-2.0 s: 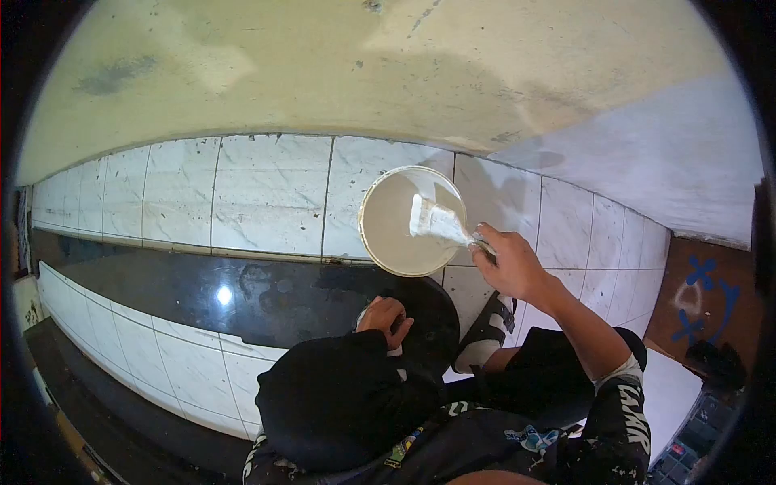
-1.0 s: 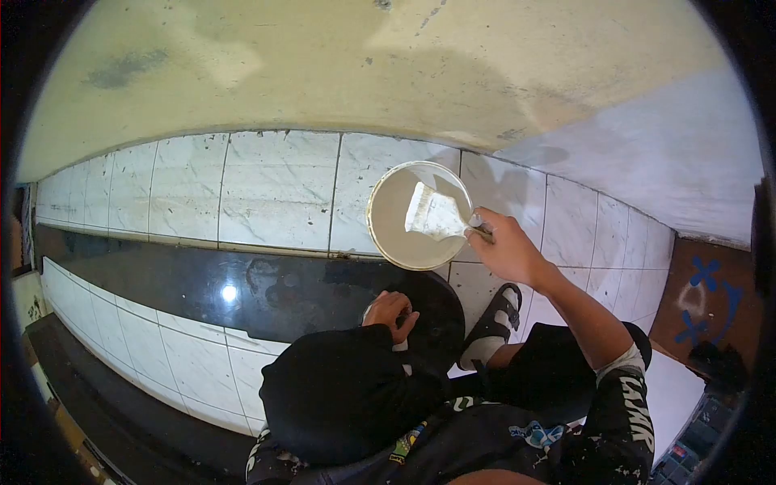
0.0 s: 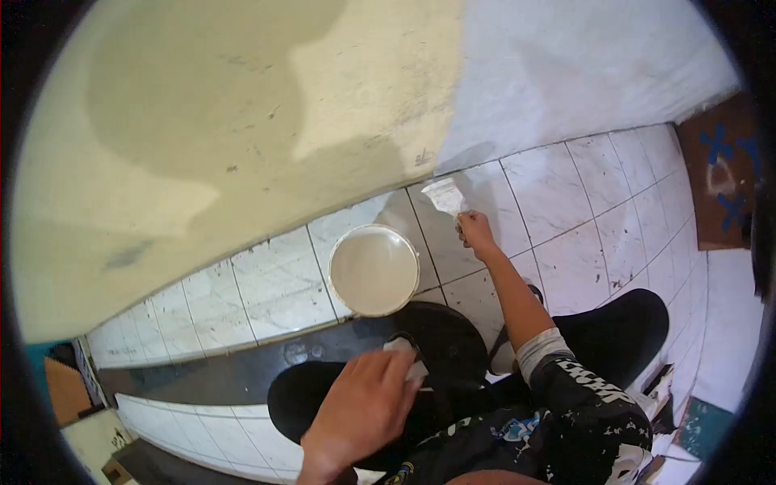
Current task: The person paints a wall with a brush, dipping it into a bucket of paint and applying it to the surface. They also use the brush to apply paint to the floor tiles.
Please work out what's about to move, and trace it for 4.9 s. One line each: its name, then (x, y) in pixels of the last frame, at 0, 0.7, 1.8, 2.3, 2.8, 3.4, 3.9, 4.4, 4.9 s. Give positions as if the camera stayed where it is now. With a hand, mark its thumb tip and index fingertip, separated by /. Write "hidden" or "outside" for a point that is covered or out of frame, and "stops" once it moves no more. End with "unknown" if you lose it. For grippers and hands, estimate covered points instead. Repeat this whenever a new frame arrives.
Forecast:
white paintbrush: (450, 201) (438, 184) (438, 198) (457, 131) (475, 54) (454, 154) hidden (453, 119) (440, 205)
left hand: (419, 384)/(413, 360) (427, 386)/(418, 351) (418, 412)/(407, 374) (420, 417)/(410, 378) (416, 414)/(402, 377) (421, 417)/(408, 378) (402, 413)/(388, 376) (401, 425)/(389, 387) (404, 423)/(391, 386)
right hand: (457, 214)/(457, 220) (446, 197)/(445, 206) (446, 210)/(446, 222) (473, 153)/(467, 170) (494, 97)/(482, 113) (463, 172)/(462, 185) unknown

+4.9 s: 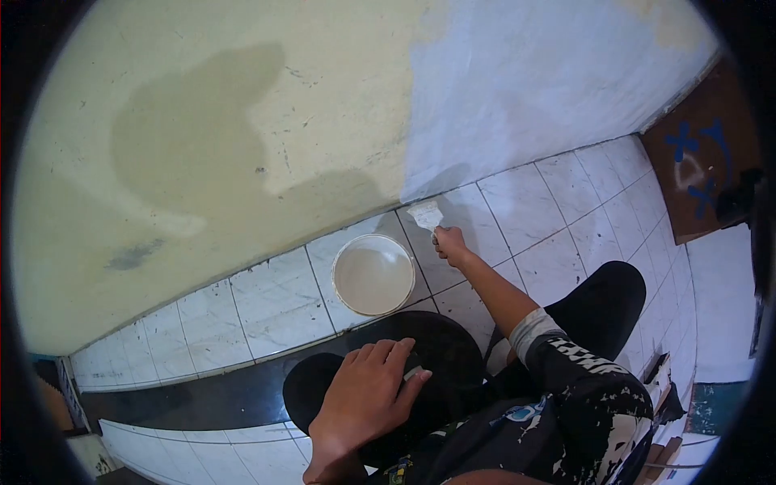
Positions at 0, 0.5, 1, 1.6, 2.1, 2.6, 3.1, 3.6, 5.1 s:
white paintbrush: (428, 218) (422, 214) (422, 209) (420, 213) (423, 213) (430, 179) (468, 94) (453, 65) outside
right hand: (434, 228)/(434, 235) (426, 224)/(426, 231) (427, 219)/(427, 227) (423, 221)/(423, 227) (427, 222)/(426, 230) (439, 191)/(439, 200) (495, 121)/(483, 136) (469, 95)/(460, 109) (504, 49)/(505, 21)

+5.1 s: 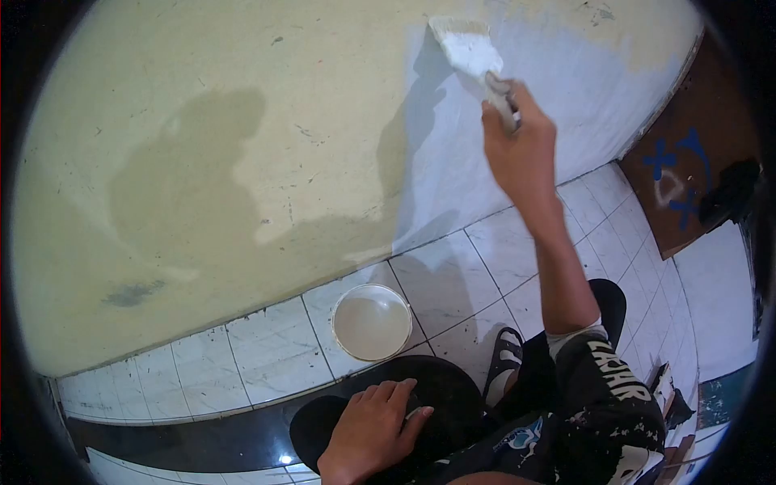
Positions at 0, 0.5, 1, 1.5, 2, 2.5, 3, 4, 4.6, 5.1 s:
white paintbrush: (477, 61) (436, 228) (472, 115) (422, 228) (477, 144) (432, 162) (412, 266) (435, 162) (428, 229) (442, 224)
left hand: (433, 409)/(412, 384) (433, 404)/(415, 377) (431, 401)/(414, 375) (427, 395)/(413, 368) (428, 395)/(412, 368) (431, 394)/(413, 367) (432, 398)/(416, 372) (426, 402)/(411, 371) (425, 403)/(409, 376) (433, 400)/(414, 374)
right hand: (491, 113)/(492, 86) (448, 249)/(447, 233) (492, 147)/(492, 129) (430, 255)/(431, 236) (497, 160)/(497, 146) (436, 200)/(438, 174) (415, 283)/(415, 269) (462, 194)/(461, 171) (430, 255)/(431, 239) (450, 236)/(449, 225)

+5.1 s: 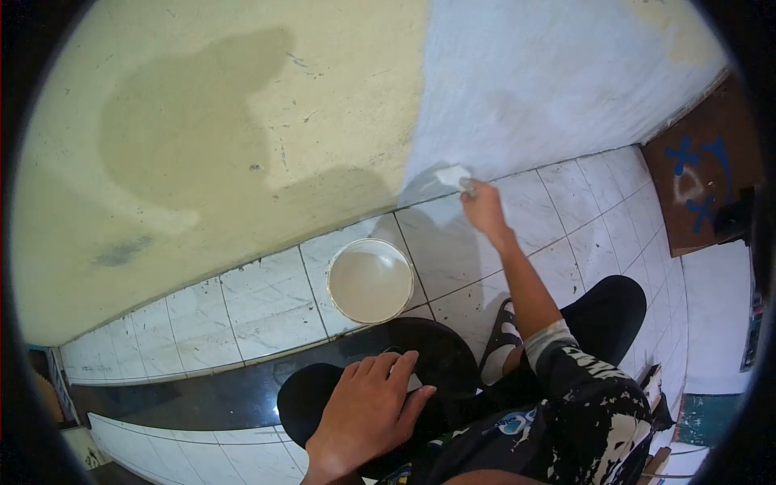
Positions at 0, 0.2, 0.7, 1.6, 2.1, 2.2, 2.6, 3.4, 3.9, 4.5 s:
white paintbrush: (457, 179) (487, 129) (460, 138) (429, 242) (402, 224) (392, 224) (415, 215) (398, 225) (370, 259) (359, 285)
left hand: (430, 390)/(412, 355) (431, 385)/(413, 352) (429, 384)/(414, 348) (435, 381)/(419, 352) (467, 312)/(439, 313) (483, 315)/(456, 325) (522, 325)/(496, 330) (370, 332)/(361, 323) (291, 324)/(284, 310) (243, 365)/(250, 344)
right hand: (464, 194)/(464, 181) (509, 153)/(509, 140) (457, 172)/(463, 155) (467, 252)/(464, 249) (429, 224)/(424, 212) (419, 227)/(417, 217) (439, 219)/(434, 212) (420, 217)/(422, 215) (389, 245)/(393, 246) (373, 276)/(381, 276)

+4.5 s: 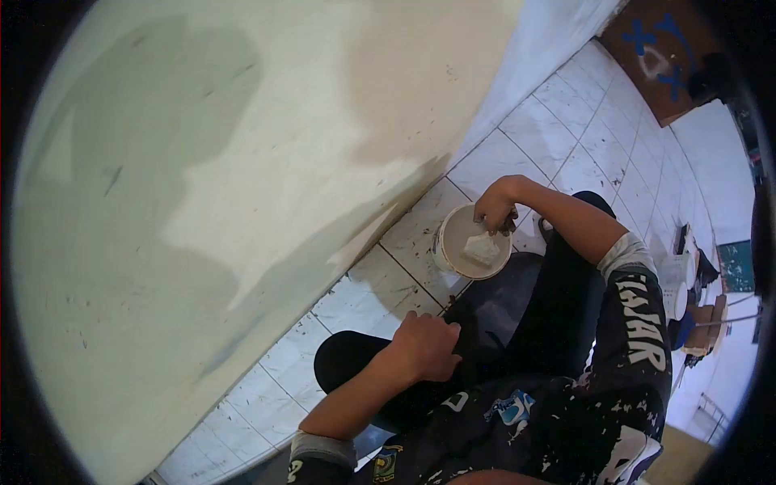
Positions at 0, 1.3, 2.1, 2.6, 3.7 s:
white paintbrush: (484, 246) hidden (459, 244) (472, 245) (485, 211)
left hand: (454, 360)/(445, 341) (483, 311)/(459, 299) (474, 323)/(455, 309) (478, 311)/(458, 302) (481, 298)/(463, 292)
right hand: (495, 233)/(496, 231) (492, 253)/(487, 250) (478, 248)/(467, 246) (487, 240)/(484, 236) (505, 218)/(498, 218)

